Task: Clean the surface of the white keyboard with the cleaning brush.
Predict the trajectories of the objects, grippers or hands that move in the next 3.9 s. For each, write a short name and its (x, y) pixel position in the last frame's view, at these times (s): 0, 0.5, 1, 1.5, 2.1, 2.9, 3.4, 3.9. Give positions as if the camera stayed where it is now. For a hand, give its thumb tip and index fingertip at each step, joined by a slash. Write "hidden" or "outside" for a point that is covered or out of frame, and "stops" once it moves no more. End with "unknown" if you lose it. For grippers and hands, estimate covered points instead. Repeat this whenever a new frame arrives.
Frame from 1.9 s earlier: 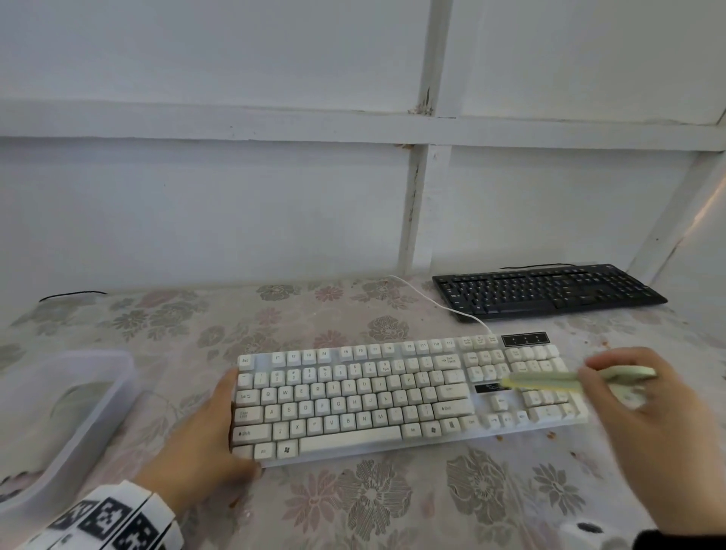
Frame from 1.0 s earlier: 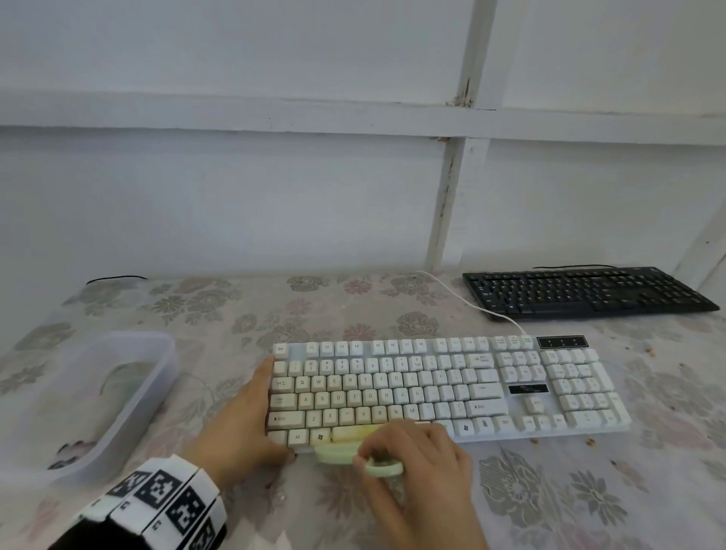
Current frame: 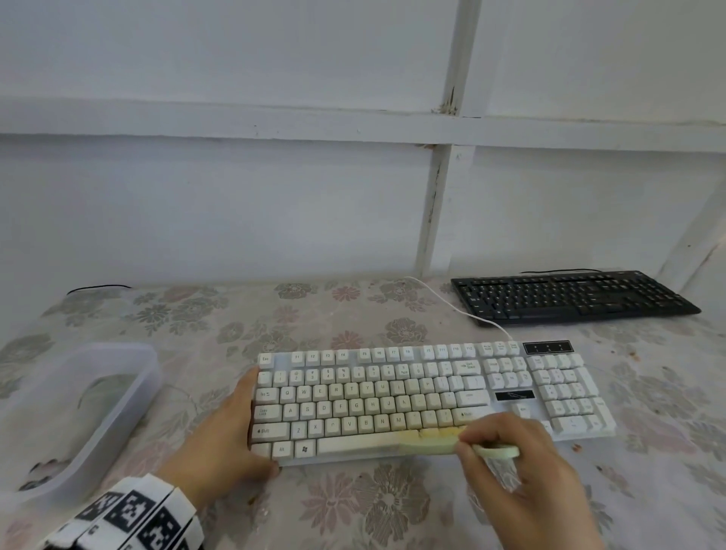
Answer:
green hand brush with yellow bristles: (434, 443) (484, 437) (494, 444) (554, 436) (591, 426) (681, 420) (606, 391) (607, 434)
left hand: (279, 470)/(282, 362) (279, 470)/(284, 364) (278, 470)/(283, 364) (282, 475)/(290, 366) stops
right hand: (461, 457)/(461, 441) (500, 448)/(515, 439) (512, 450)/(524, 445) (591, 435)/(598, 439) (636, 415)/(645, 407) outside (680, 404)/(624, 365) (623, 396)/(622, 406)

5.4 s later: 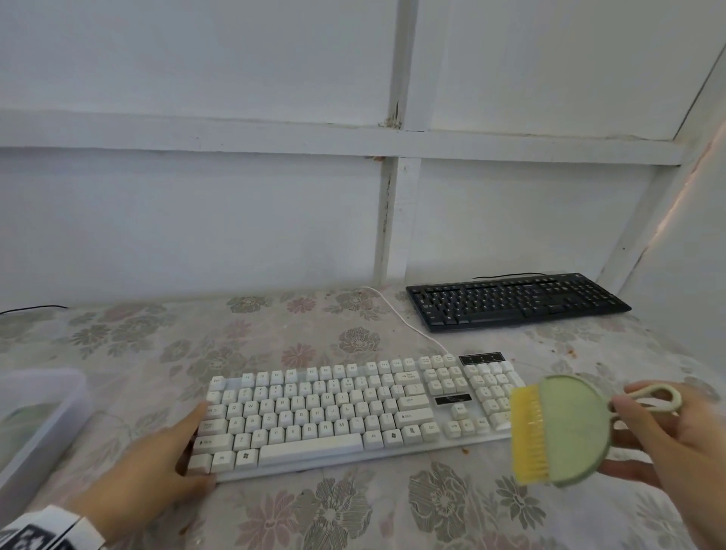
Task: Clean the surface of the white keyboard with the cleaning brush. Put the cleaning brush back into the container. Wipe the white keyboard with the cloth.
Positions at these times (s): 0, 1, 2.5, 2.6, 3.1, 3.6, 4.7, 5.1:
green hand brush with yellow bristles: (564, 430) (329, 378) outside outside outside outside stops
gray cloth: (18, 431) (18, 431) (18, 431) outside outside outside (373, 366) (369, 354)
left hand: (218, 478)/(214, 392) (64, 492)/(85, 390) outside outside outside outside (213, 443)/(203, 359) (241, 456)/(224, 361)
right hand: (633, 421)/(613, 397) (364, 320)/(347, 323) outside/(36, 395) (17, 410)/(58, 405) (34, 401)/(48, 406) (63, 301)/(61, 305) (377, 321)/(362, 321) (365, 310)/(356, 308)

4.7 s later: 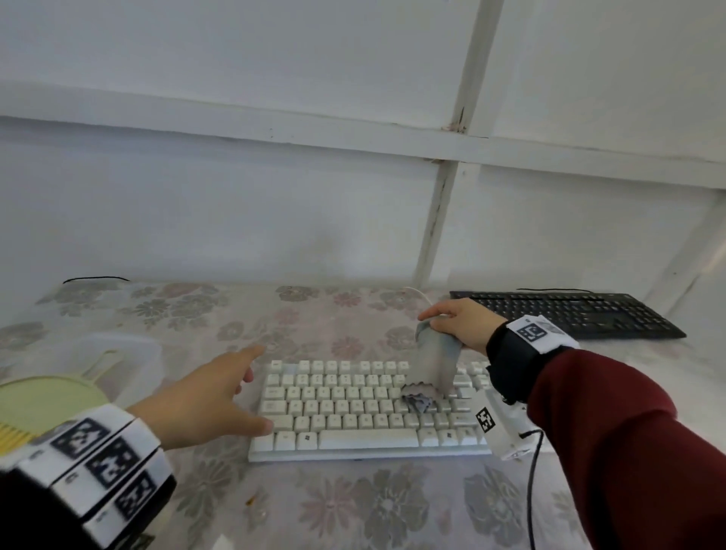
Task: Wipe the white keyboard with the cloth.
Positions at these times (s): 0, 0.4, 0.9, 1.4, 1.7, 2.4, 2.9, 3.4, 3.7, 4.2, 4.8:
gray cloth: (431, 365) (430, 352) (389, 384) (371, 373) (366, 373) (365, 368) (363, 365) (454, 366) (479, 364) (516, 364) (528, 357)
left hand: (281, 422)/(269, 341) (305, 438)/(287, 345) (295, 450)/(280, 352) (300, 449)/(286, 355) (301, 449)/(277, 354) (290, 452)/(282, 356) (289, 458)/(284, 365) (292, 454)/(285, 360) (297, 460)/(286, 361) stops
right hand: (433, 322)/(417, 320) (422, 310)/(412, 307) (360, 349)/(363, 358) (368, 361)/(370, 377) (374, 385)/(364, 358) (287, 346)/(291, 352) (350, 352)/(351, 358) (438, 350)/(429, 354) (465, 350)/(456, 353) (502, 350)/(492, 354) (520, 348)/(516, 353)

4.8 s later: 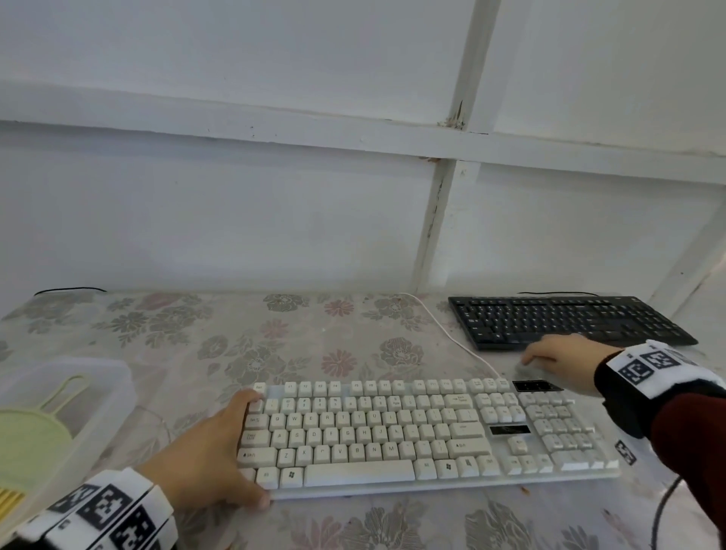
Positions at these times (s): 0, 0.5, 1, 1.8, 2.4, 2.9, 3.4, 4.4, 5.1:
gray cloth: (533, 373) (403, 353) (316, 386) (408, 362) (277, 387) (280, 390) (311, 389) hidden (386, 385)
left hand: (278, 501)/(271, 387) (276, 501)/(266, 388) (272, 503)/(262, 390) (273, 501)/(264, 387) (272, 497)/(269, 401) (272, 499)/(269, 405) (273, 498)/(268, 399) stops
right hand: (523, 362)/(520, 367) (382, 336)/(378, 343) (299, 369)/(302, 375) (392, 347)/(393, 356) (279, 367)/(282, 380) (279, 377)/(281, 374) (311, 370)/(302, 381) (351, 367)/(355, 378) (388, 376)/(386, 386)

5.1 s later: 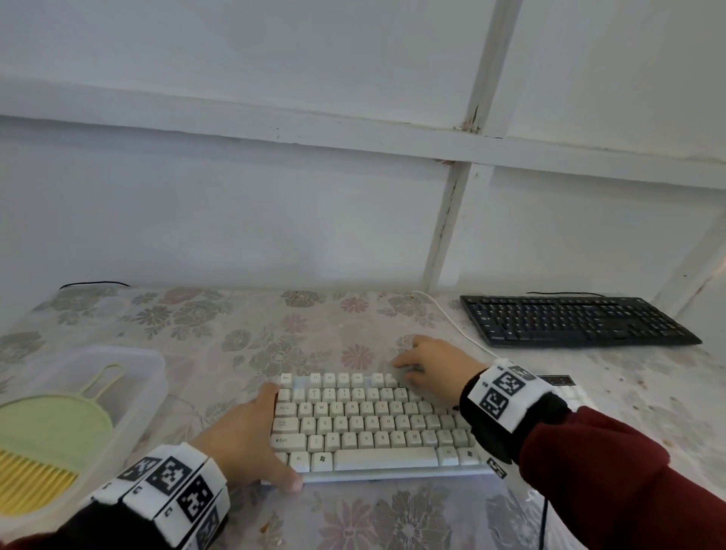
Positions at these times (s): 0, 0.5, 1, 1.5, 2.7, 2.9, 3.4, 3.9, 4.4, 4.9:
gray cloth: (406, 378) (462, 369) (433, 382) (437, 365) hidden hidden (379, 380) (471, 378) (298, 385) (386, 383)
right hand: (408, 369)/(406, 379) (445, 351)/(435, 352) (433, 366)/(433, 382) (434, 345)/(432, 354) (299, 367)/(304, 372) (297, 370)/(299, 370) (369, 359)/(382, 369) (456, 358)/(454, 360) (290, 367)/(284, 363) (390, 373)/(391, 386)

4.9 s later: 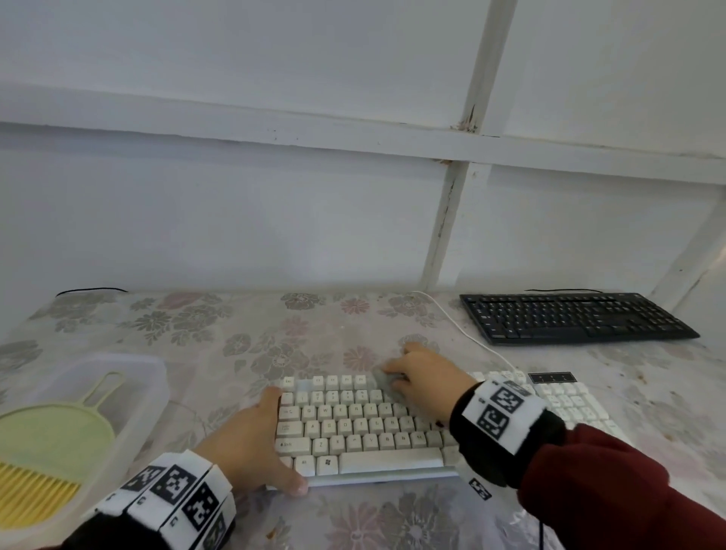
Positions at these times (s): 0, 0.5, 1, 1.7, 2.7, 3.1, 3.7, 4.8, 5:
gray cloth: (389, 384) (503, 364) (502, 378) (502, 375) (511, 376) (517, 371) (556, 379) (547, 383) (580, 382)
right hand: (393, 374)/(394, 387) (506, 348)/(488, 346) (503, 362)/(486, 359) (497, 369)/(490, 362) (511, 372)/(504, 364) (522, 373)/(530, 385) (549, 367)/(549, 368) (536, 372)/(529, 369) (566, 367)/(558, 366)

